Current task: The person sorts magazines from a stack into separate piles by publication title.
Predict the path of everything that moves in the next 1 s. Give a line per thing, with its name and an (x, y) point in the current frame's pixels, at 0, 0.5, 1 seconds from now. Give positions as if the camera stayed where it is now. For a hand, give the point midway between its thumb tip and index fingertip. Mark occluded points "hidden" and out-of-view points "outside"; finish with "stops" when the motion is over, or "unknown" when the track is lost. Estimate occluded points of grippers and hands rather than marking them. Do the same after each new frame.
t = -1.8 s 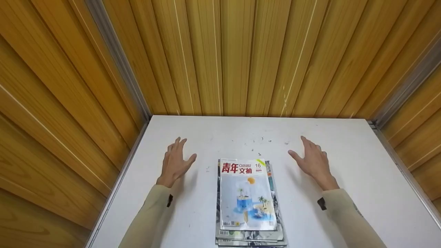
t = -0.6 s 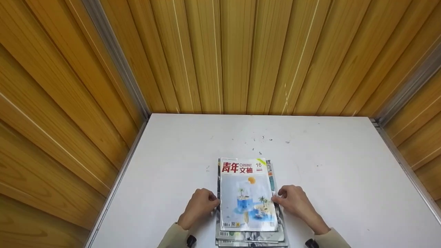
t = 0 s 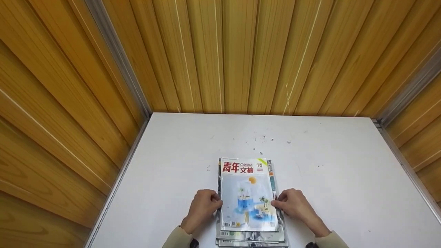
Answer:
light blue magazine with red title and yellow corner: (247, 194) (254, 193) (255, 190)
left hand: (223, 205) (233, 207) (239, 207)

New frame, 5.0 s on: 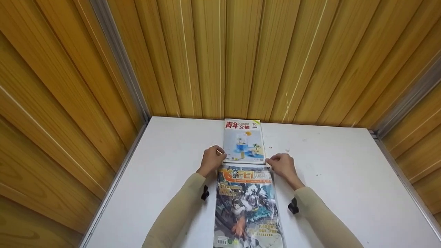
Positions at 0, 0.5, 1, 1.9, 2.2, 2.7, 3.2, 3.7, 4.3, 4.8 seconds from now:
light blue magazine with red title and yellow corner: (244, 141) (227, 156) stops
dark illustrated magazine with orange title: (247, 205) (247, 205) (247, 205) (247, 206) (247, 206) (249, 205) (257, 204) (265, 200) stops
left hand: (228, 156) (229, 172) (221, 207) (221, 226) (223, 230) (231, 233) (237, 232) (244, 226) stops
right hand: (272, 162) (275, 178) (278, 208) (279, 227) (278, 229) (280, 229) (287, 226) (295, 221) stops

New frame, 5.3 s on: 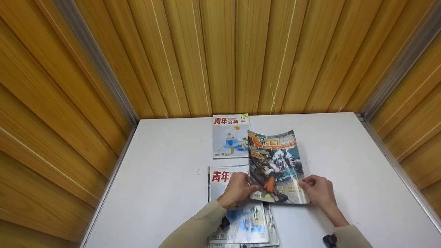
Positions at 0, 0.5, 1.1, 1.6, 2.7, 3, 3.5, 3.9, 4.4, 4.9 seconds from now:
dark illustrated magazine with orange title: (277, 167) (276, 167) (280, 159) (283, 159) (283, 161) stops
light blue magazine with red title and creased corner: (238, 209) (238, 209) (238, 209) (238, 209) (238, 209) (238, 209) (238, 209) (238, 209) (238, 209) (229, 213)
left hand: (257, 190) (259, 191) (266, 181) (270, 178) (266, 177) (264, 174) (246, 191) (226, 206) (204, 232) (199, 241)
right hand: (306, 186) (307, 186) (311, 177) (314, 176) (315, 179) (302, 185) (273, 210) (263, 224) (259, 234) (256, 235)

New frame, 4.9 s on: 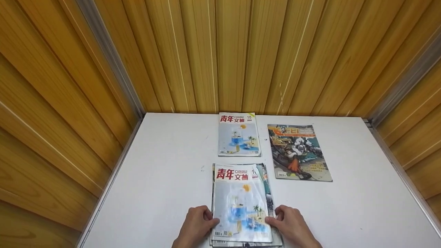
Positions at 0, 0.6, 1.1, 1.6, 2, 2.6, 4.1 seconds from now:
light blue magazine with red title and creased corner: (241, 202) (241, 202) (245, 201) (247, 202) (250, 202) (251, 201) (212, 153)
left hand: (220, 223) (220, 224) (225, 226) (229, 226) (232, 227) (234, 228) (196, 175)
right hand: (273, 219) (273, 220) (275, 219) (276, 218) (279, 218) (279, 215) (238, 166)

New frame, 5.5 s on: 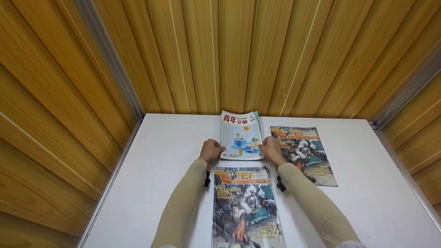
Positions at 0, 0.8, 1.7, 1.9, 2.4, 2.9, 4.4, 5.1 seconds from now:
left hand: (227, 151) (224, 152) (229, 184) (222, 194) (223, 226) (222, 230) (223, 223) (229, 225)
right hand: (265, 148) (267, 152) (273, 189) (275, 200) (278, 223) (278, 233) (280, 226) (280, 223)

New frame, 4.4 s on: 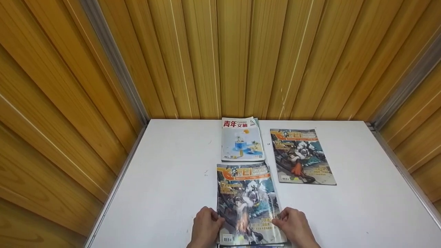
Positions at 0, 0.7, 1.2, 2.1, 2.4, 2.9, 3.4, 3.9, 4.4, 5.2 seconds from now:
dark illustrated magazine with orange title: (249, 203) (252, 200) (257, 193) (274, 178) (281, 170) (294, 162) (300, 156) stops
left hand: (225, 221) (231, 223) (237, 215) (252, 198) (260, 190) (274, 180) (280, 172) (285, 170) (284, 168) (281, 171)
right hand: (280, 223) (281, 220) (287, 214) (304, 200) (311, 192) (325, 183) (328, 172) (330, 168) (329, 169) (332, 173)

